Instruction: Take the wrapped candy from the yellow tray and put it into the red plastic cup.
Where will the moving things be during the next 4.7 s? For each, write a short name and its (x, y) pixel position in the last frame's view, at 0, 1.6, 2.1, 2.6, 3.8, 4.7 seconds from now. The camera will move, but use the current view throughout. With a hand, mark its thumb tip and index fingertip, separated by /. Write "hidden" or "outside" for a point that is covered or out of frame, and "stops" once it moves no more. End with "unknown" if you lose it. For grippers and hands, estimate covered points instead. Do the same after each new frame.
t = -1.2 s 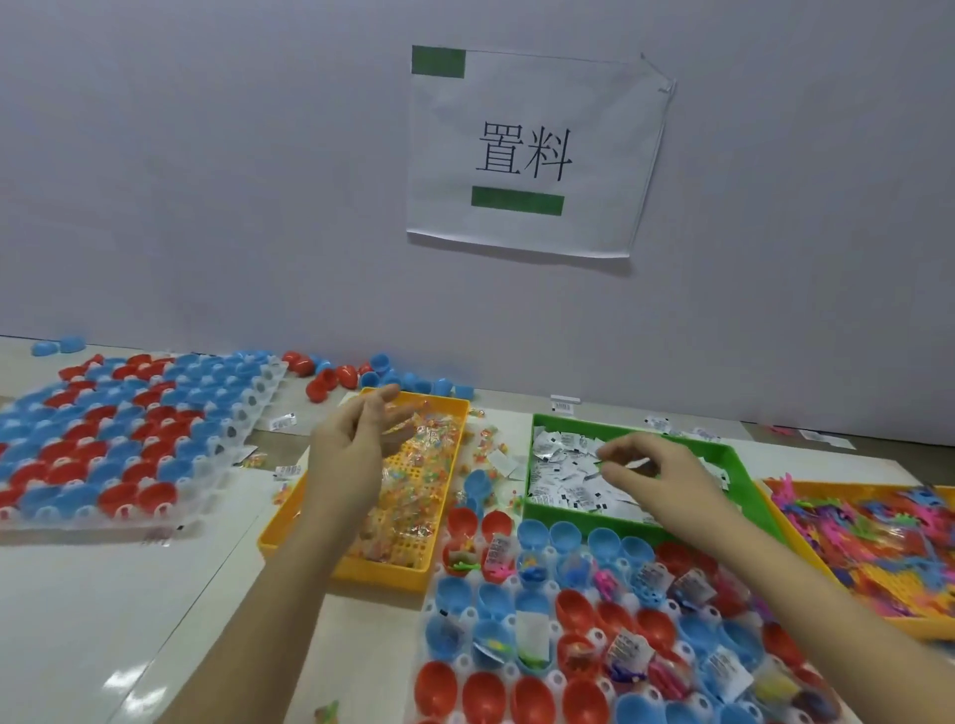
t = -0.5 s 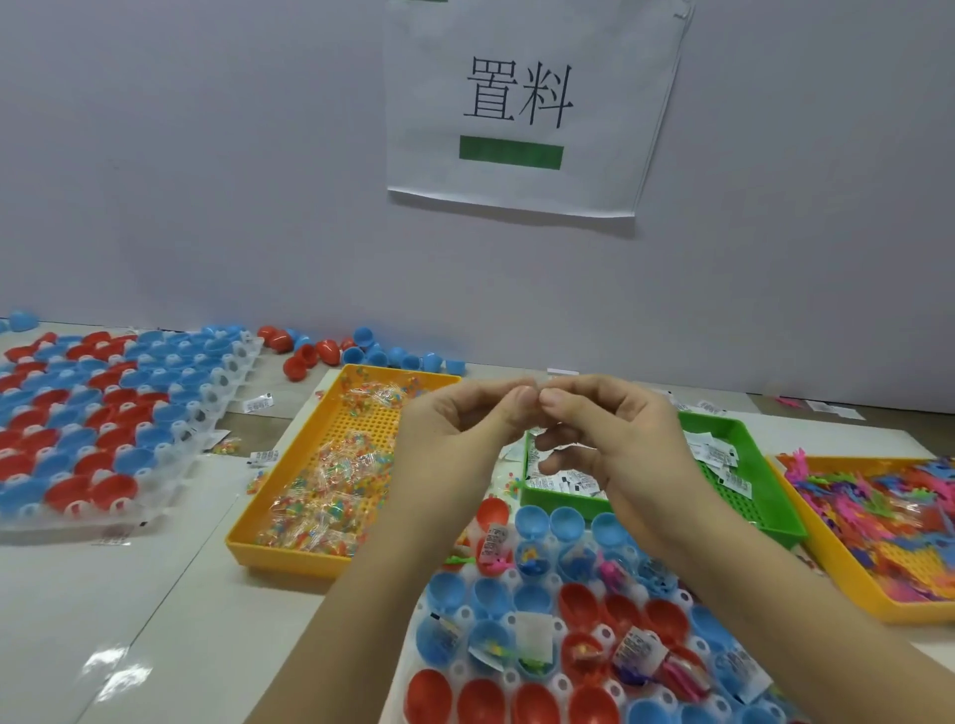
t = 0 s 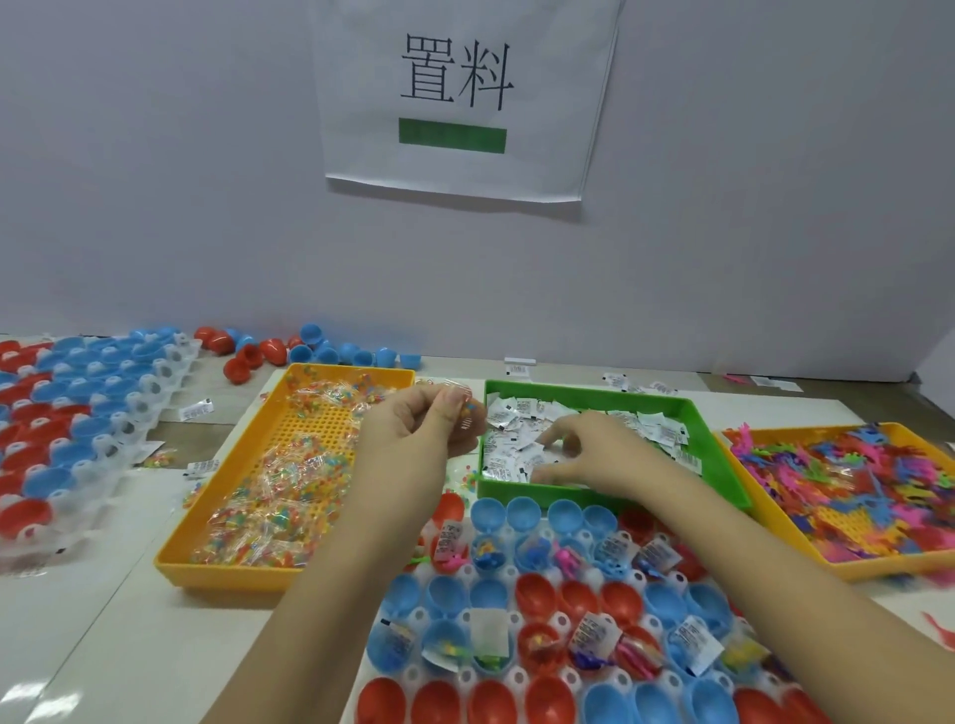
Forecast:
clear-wrapped candy: (460, 409) (488, 418) (506, 418) (525, 419) hidden hidden
white paper label: hidden (493, 405) (515, 411) (537, 417) (721, 518) outside
small red plastic toy: hidden hidden hidden (827, 451) (730, 535) outside
left hand: (456, 385)/(481, 402) (472, 410)/(485, 400) unknown
right hand: (524, 478)/(533, 445) (567, 384)/(574, 385) (814, 514)/(807, 502) (807, 442)/(815, 431) (742, 522)/(696, 478) outside

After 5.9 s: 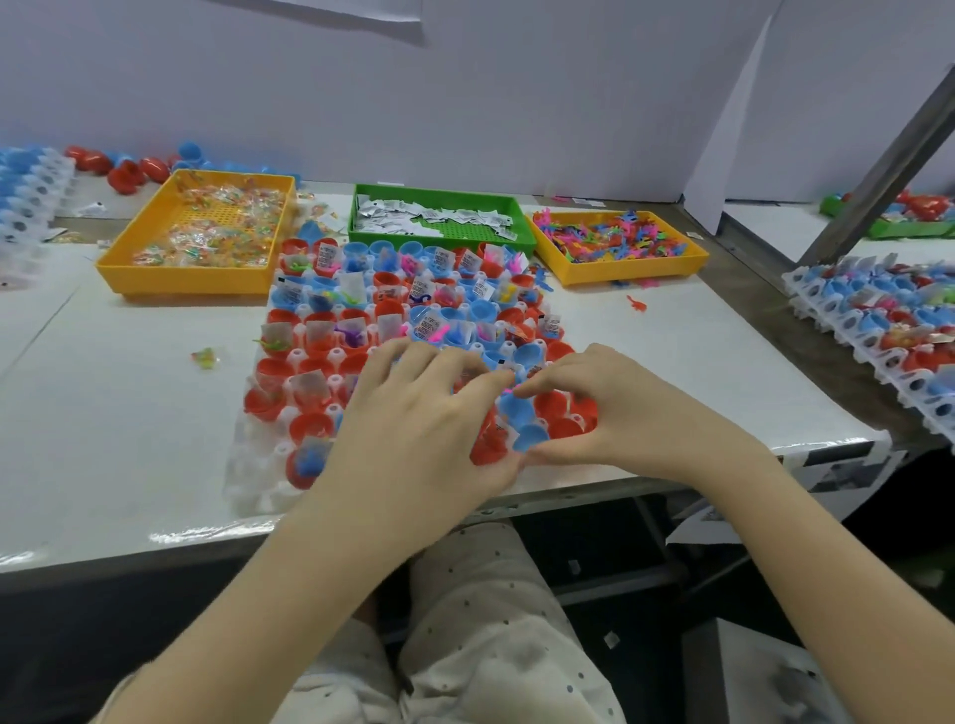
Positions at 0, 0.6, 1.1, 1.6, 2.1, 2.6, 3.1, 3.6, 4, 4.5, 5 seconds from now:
clear-wrapped candy: hidden hidden hidden hidden hidden hidden hidden (232, 190) (254, 167) (265, 175) (299, 181)
white paper label: hidden hidden hidden hidden hidden hidden hidden hidden hidden (405, 205) (382, 170)
left hand: (529, 444)/(496, 381) (517, 453)/(499, 374) (511, 465)/(484, 385) (511, 463)/(491, 379) (428, 399)/(417, 344) (212, 234)/(213, 208) (201, 181)/(200, 184) (228, 187)/(228, 181) (250, 168)/(265, 170) (262, 166)/(270, 172) (290, 176)/(304, 180)
right hand: (520, 448)/(507, 394) (523, 460)/(509, 403) (494, 461)/(487, 405) (497, 442)/(487, 416) (499, 458)/(480, 393) (467, 264)/(458, 223) (405, 225)/(397, 204) (392, 228)/(394, 221) (383, 221)/(388, 209) (408, 199)/(405, 196) (392, 169)/(386, 161)

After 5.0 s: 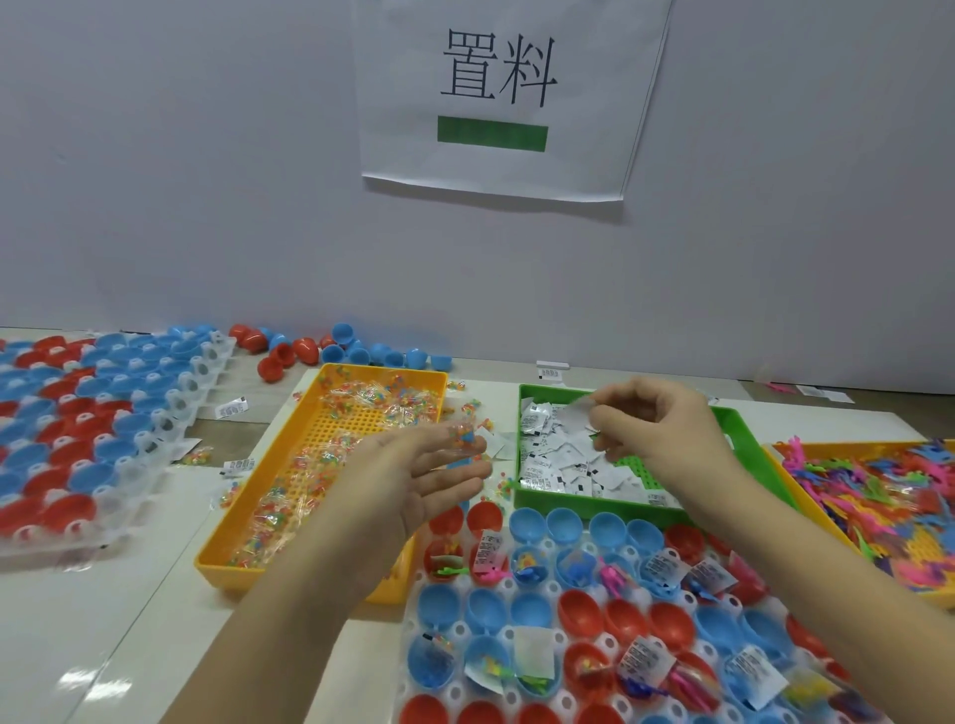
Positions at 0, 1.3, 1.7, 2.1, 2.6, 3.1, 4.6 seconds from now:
clear-wrapped candy: (464, 434) (516, 460) hidden hidden hidden hidden hidden
white paper label: (576, 413) (524, 441) (531, 446) (538, 450) (545, 455) (577, 481) (683, 637)
red-orange toy dinosaur: hidden hidden hidden hidden (818, 417) (592, 494) (692, 646)
left hand: (455, 431)/(470, 430) (515, 449)/(533, 447) unknown
right hand: (590, 411)/(586, 405) (541, 447)/(547, 446) (855, 427)/(845, 424) (848, 522)/(840, 516) (829, 418)/(822, 395) (597, 476)/(585, 425) (689, 665)/(707, 630)

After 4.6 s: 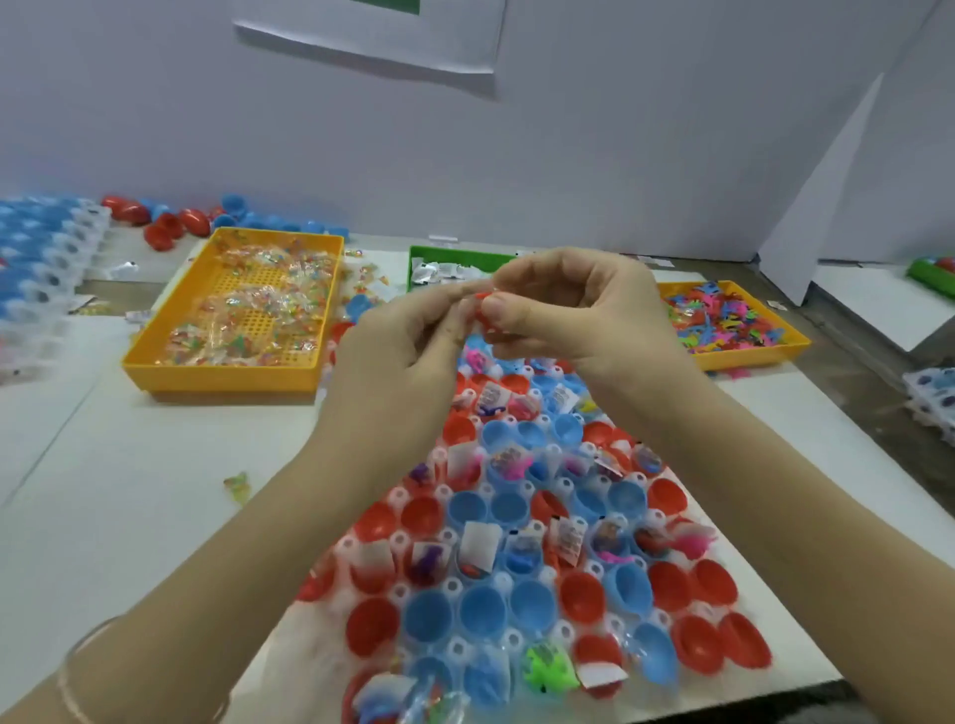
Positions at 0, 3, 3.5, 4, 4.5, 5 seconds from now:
white paper label: (480, 303) (672, 679) (665, 669) (685, 698) hidden hidden
red-orange toy dinosaur: (485, 307) (671, 669) (664, 660) (678, 672) (678, 672) hidden
right hand: (480, 309)/(489, 288) (668, 656)/(656, 654) (660, 655)/(643, 640) (688, 686)/(672, 604) (753, 452)/(717, 405) (616, 297)/(600, 273)

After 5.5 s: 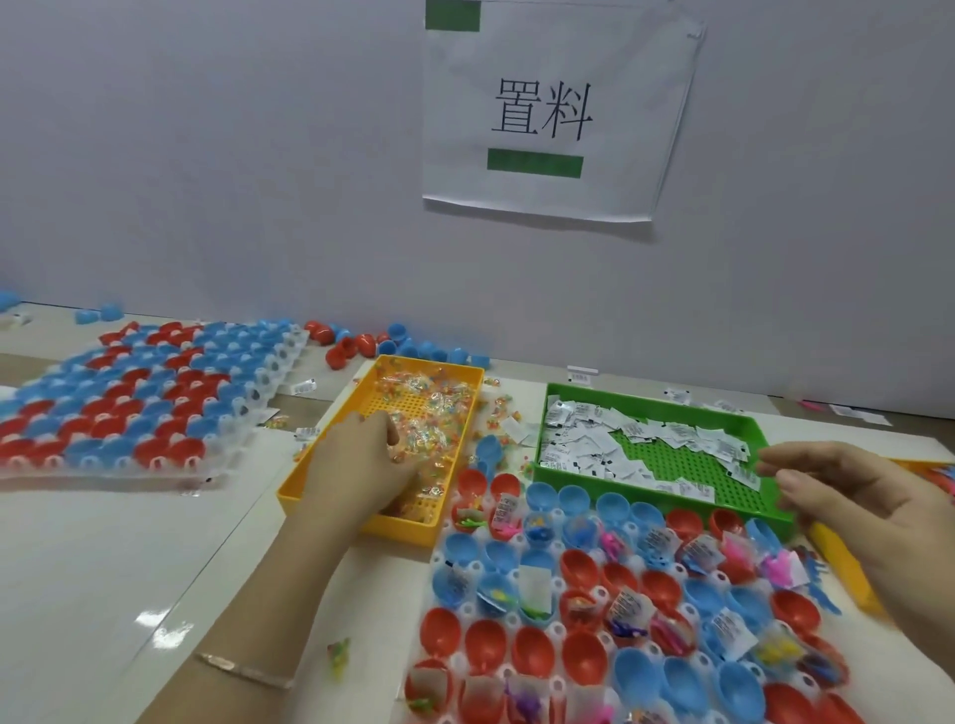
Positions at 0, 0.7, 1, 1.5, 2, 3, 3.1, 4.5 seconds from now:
clear-wrapped candy: hidden (440, 392) (451, 391) hidden hidden (580, 413) (584, 414) hidden
white paper label: hidden hidden hidden hidden hidden (592, 391) (596, 393) (609, 411)
left hand: (415, 452)/(397, 438) (439, 396)/(446, 409) (470, 396)/(469, 396) (503, 379)/(524, 371) (562, 400)/(564, 396) (572, 403)/(582, 391) (577, 406)/(589, 394) (611, 414)/(607, 399)
right hand: (814, 485)/(770, 448) (801, 407)/(758, 382) (739, 443)/(712, 416) (619, 446)/(609, 433) (644, 461)/(643, 452) (603, 389)/(608, 371) (605, 389)/(615, 367) (894, 523)/(900, 526)

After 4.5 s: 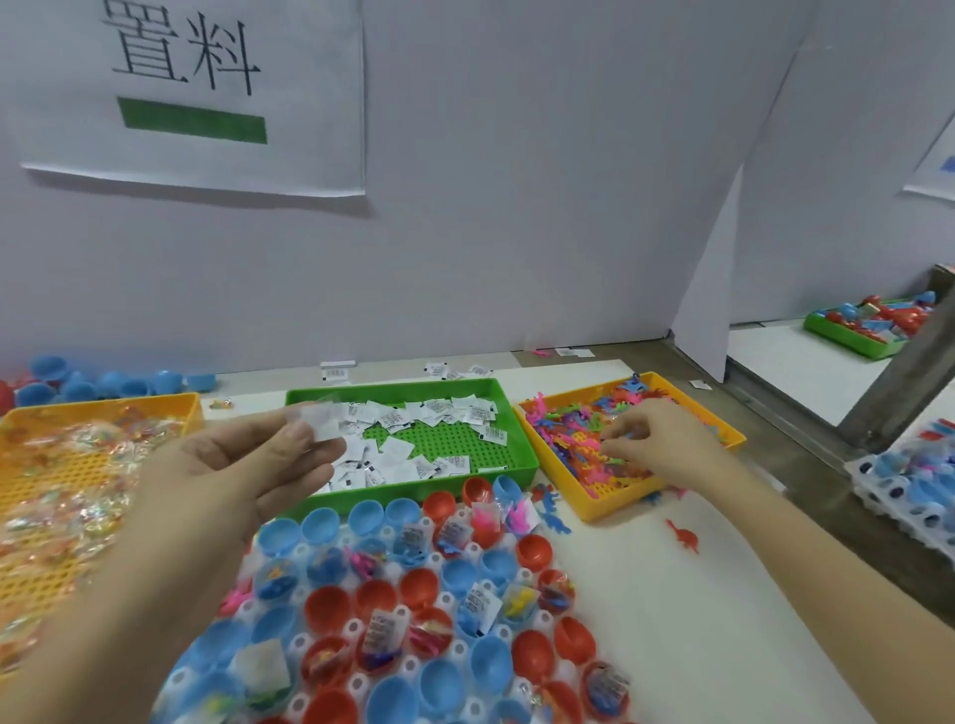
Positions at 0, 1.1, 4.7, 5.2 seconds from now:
white paper label: (321, 421) (298, 413) outside outside
dark blue toy dinosaur: hidden (297, 395) outside outside
left hand: (316, 427)/(322, 406) (277, 415)/(319, 372) unknown
right hand: (594, 442)/(598, 443) (332, 389)/(322, 384) outside outside

